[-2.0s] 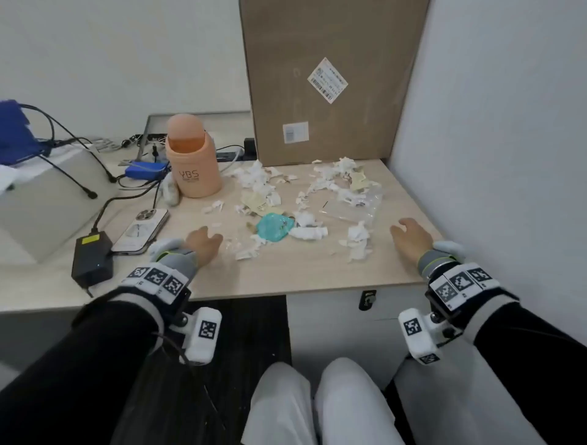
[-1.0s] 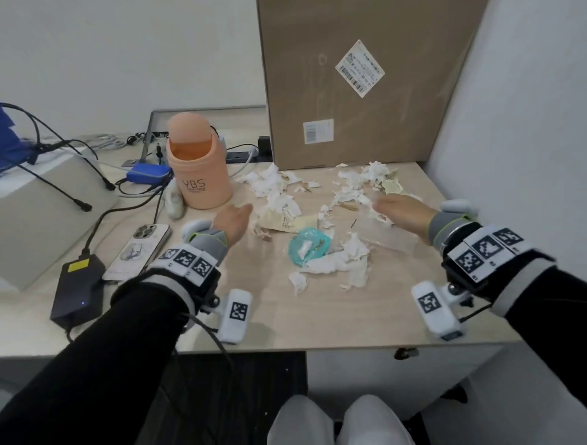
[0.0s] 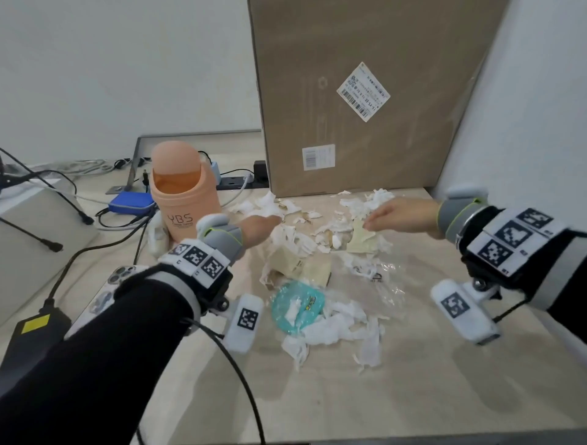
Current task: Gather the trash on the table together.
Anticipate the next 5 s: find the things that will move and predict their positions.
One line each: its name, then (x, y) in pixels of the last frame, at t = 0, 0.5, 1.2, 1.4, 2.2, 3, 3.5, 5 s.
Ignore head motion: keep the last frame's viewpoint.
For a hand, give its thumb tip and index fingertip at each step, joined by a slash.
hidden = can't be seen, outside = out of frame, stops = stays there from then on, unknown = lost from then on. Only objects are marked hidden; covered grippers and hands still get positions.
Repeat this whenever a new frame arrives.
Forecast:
teal plastic wrapper: (297, 307) (297, 307) (297, 307) (297, 307) (297, 307) (297, 307) (306, 307) (292, 280)
clear plastic bag: (369, 280) (369, 280) (369, 280) (369, 280) (369, 280) (369, 280) (362, 303) (367, 255)
pile of torn paper scraps: (321, 234) (322, 232) (335, 249) (337, 246) (355, 254) (338, 256) (338, 266) (332, 254)
left hand: (277, 215)/(265, 222) (276, 191)/(261, 193) (324, 220)/(316, 215) (318, 209)/(314, 204) (343, 204)/(338, 223) (264, 242)/(257, 239) (302, 278)/(298, 283) (220, 217)/(203, 198)
right hand: (365, 228)/(364, 228) (354, 202)/(365, 186) (349, 231)/(340, 222) (365, 218)/(354, 209) (375, 215)/(373, 217) (427, 254)/(422, 245) (383, 288)/(376, 285) (370, 275)/(349, 281)

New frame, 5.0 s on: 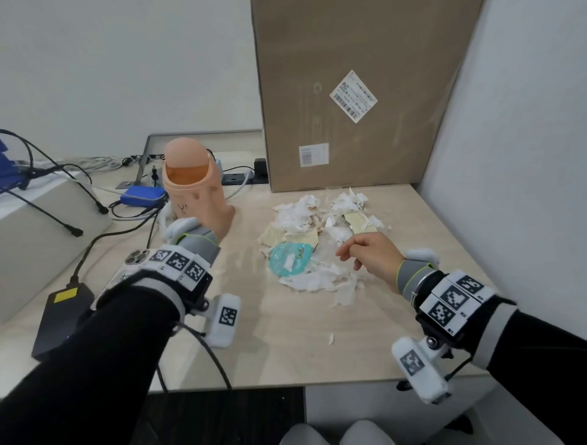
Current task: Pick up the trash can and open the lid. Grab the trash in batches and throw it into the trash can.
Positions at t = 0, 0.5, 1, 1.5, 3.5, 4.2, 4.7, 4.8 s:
peach mini trash can: (194, 188) (193, 186) (265, 191) (309, 210) (227, 194) (281, 194) (293, 198) (297, 201)
teal plastic wrapper: (290, 259) (290, 259) (290, 259) hidden (289, 233) (314, 137) (294, 167) (299, 173)
pile of torn paper scraps: (321, 228) (321, 228) (321, 228) (321, 228) (320, 223) (340, 244) stops
left hand: (226, 203)/(212, 187) (200, 184)/(176, 181) (258, 196)/(257, 183) (311, 235)/(302, 203) (244, 230)/(185, 193) (296, 231)/(244, 187) (306, 237)/(257, 186) (305, 240)/(259, 186)
right hand: (356, 251)/(338, 255) (334, 247)/(316, 248) (300, 213)/(288, 186) (330, 231)/(326, 216) (299, 236)/(283, 226) (315, 149)/(319, 140) (302, 168)/(292, 161) (310, 173)/(305, 171)

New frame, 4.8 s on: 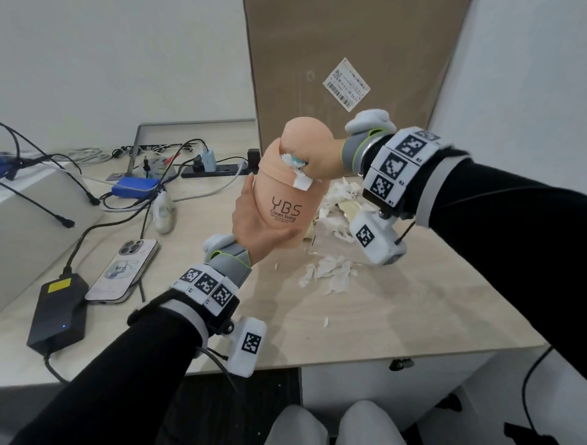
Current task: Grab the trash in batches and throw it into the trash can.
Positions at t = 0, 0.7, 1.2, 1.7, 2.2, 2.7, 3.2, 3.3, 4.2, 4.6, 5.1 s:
peach mini trash can: (292, 190) (295, 193) (294, 190) (181, 183) (174, 189) (210, 199) (216, 207) (215, 208) (226, 185) (227, 188) (232, 193)
pale yellow paper piece: (279, 232) (279, 232) (279, 232) (279, 232) (279, 232) (279, 232) (279, 232) (279, 232) (268, 223) (276, 228) (304, 204)
pile of torn paper scraps: (338, 218) (338, 218) (338, 218) (338, 218) (338, 218) (338, 218) (338, 218) (338, 218) (295, 195) (300, 203) (344, 225)
left hand: (300, 227)/(253, 175) (304, 231)/(259, 179) (304, 229)/(256, 176) (206, 215)/(145, 184) (198, 222)/(141, 191) (230, 231)/(177, 198) (237, 240)/(182, 206) (236, 241)/(179, 207) (244, 212)/(199, 189) (245, 215)/(199, 190) (251, 222)/(203, 191)
right hand: (304, 160)/(300, 159) (302, 166)/(290, 171) (296, 142)/(291, 174) (257, 248)/(251, 232) (228, 280)/(235, 256) (301, 246)/(302, 264) (302, 278)/(299, 288) (304, 264)/(300, 272) (272, 237)/(281, 222) (286, 225)/(285, 220) (306, 190)/(306, 188)

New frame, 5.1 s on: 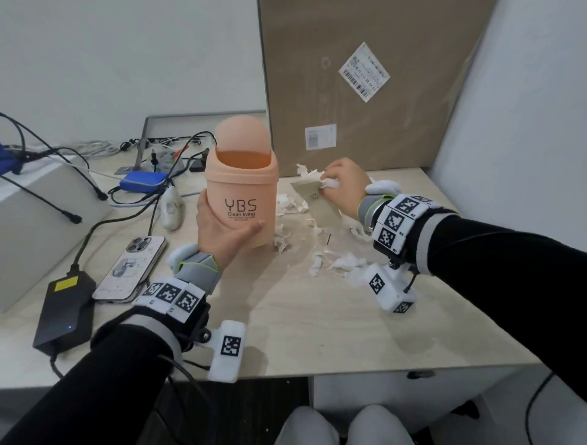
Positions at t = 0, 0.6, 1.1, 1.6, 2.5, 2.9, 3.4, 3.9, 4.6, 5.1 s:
peach mini trash can: (242, 190) (268, 198) (290, 192) (300, 202) (300, 200) (300, 199) (306, 199) (244, 211) (232, 209) (237, 222)
clear plastic bag: (361, 235) (361, 235) (361, 235) (361, 235) (361, 235) (361, 235) (361, 235) (361, 235) (357, 216) (363, 187)
pale yellow paper piece: (318, 202) (334, 132) (292, 142) (294, 157) hidden hidden hidden hidden hidden hidden
pile of torn paper scraps: (328, 234) (328, 234) (328, 234) (328, 234) (328, 234) (328, 234) (328, 234) (348, 219) (343, 238) (343, 238)
left hand: (262, 220)/(211, 188) (285, 228)/(234, 191) (306, 224)/(258, 187) (311, 238)/(263, 189) (314, 232)/(265, 189) (316, 234)/(267, 189) (318, 236)/(269, 186) (265, 239)/(207, 208) (257, 238)/(197, 210) (260, 254)/(204, 228)
right hand: (320, 187)/(319, 184) (347, 121)/(354, 124) (305, 144)/(304, 139) (307, 173)/(324, 180) (302, 149)/(308, 164) (317, 166)/(321, 165) (307, 137)/(305, 167) (338, 272)/(346, 239) (355, 191)/(362, 189) (365, 146)/(371, 144)

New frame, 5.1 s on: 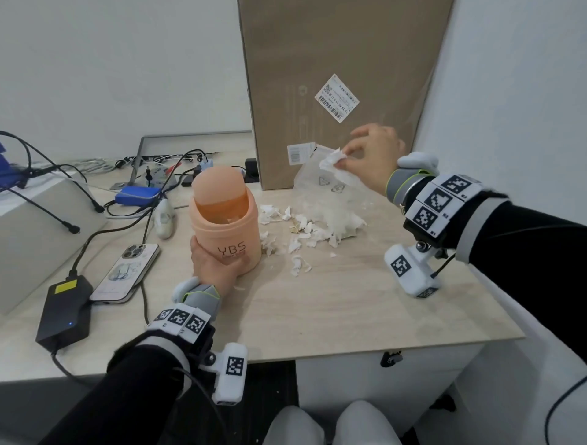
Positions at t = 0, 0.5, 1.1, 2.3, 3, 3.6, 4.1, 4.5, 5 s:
clear plastic bag: (328, 191) (320, 205) (332, 195) (320, 217) (319, 220) (327, 233) (332, 235) (339, 242) (340, 244)
left hand: (246, 256)/(195, 234) (234, 210)/(178, 180) (328, 187)/(304, 177) (296, 204)/(294, 209) (293, 216)/(294, 215) (302, 209)/(315, 227) (322, 238)/(315, 221) (320, 241)/(321, 243) (305, 235)/(322, 233)
right hand: (333, 159)/(339, 157) (329, 176)/(334, 178) (349, 160)/(340, 157) (342, 175)/(339, 183) (333, 212)/(341, 203) (360, 220)/(343, 213) (348, 233)/(346, 226) (339, 219)/(340, 212) (348, 234)/(333, 227)

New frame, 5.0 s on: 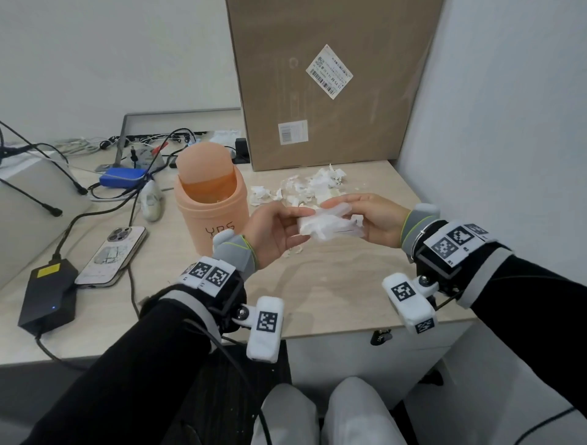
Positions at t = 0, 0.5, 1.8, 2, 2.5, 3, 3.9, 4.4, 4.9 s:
peach mini trash can: (211, 202) (211, 202) (224, 204) (223, 204) (210, 194) (192, 188) (207, 185) stops
clear plastic bag: (330, 224) (307, 207) hidden hidden hidden hidden hidden hidden hidden
pile of torn paper scraps: (305, 188) (305, 188) (305, 188) (305, 188) (305, 188) (306, 188) (304, 187) (294, 207) (300, 214)
left hand: (294, 215)/(311, 213) (288, 198)/(279, 183) (229, 223)/(183, 187) (236, 227)/(183, 192) (230, 216)/(174, 184) (212, 204)/(152, 179) (226, 202)/(176, 175) stops
right hand: (339, 214)/(323, 207) (313, 213)/(311, 203) (210, 188)/(226, 205) (205, 188)/(219, 209) (266, 155)/(262, 171) (242, 242)/(242, 214) (246, 207)/(252, 192) (278, 188)/(277, 185) (296, 196)/(300, 190)

